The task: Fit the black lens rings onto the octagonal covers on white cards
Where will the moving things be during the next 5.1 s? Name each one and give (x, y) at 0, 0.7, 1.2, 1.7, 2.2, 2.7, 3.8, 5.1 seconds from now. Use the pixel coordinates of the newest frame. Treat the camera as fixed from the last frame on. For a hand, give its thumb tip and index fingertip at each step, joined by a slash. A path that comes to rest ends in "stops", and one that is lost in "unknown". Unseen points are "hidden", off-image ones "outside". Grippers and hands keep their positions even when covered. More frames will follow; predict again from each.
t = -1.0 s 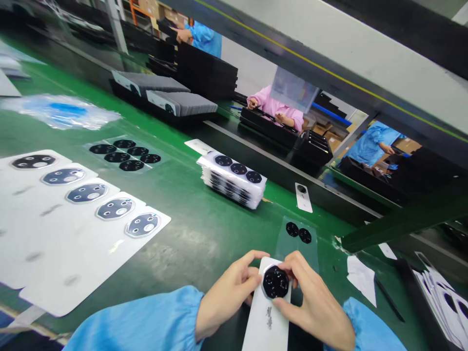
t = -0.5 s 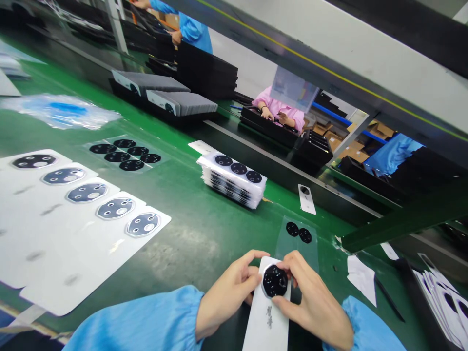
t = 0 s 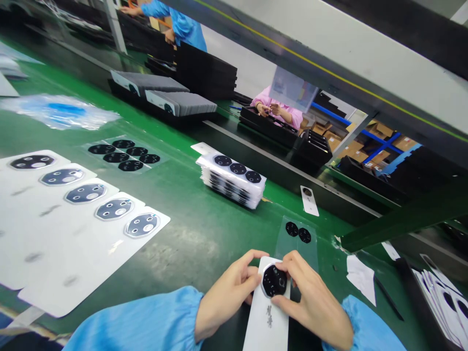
white phone back card with octagonal camera cover: (268, 310) (266, 313) (260, 313) (258, 314) (260, 311) (254, 310) (268, 316) (259, 314)
black round lens ring: (274, 282) (273, 283) (269, 283) (268, 283) (270, 280) (265, 279) (271, 287) (262, 285)
left hand: (270, 273)/(269, 262) (270, 269)/(270, 263) (273, 272)/(267, 263) (271, 269)/(266, 262) (276, 284)/(269, 256) (275, 293)/(261, 252) (276, 268)/(267, 280) (270, 268)/(265, 271)
right hand: (283, 296)/(276, 278) (282, 295)/(276, 283) (276, 294)/(270, 278) (277, 282)/(276, 262) (286, 270)/(283, 282) (280, 272)/(281, 284) (280, 272)/(284, 288) (279, 273)/(272, 290)

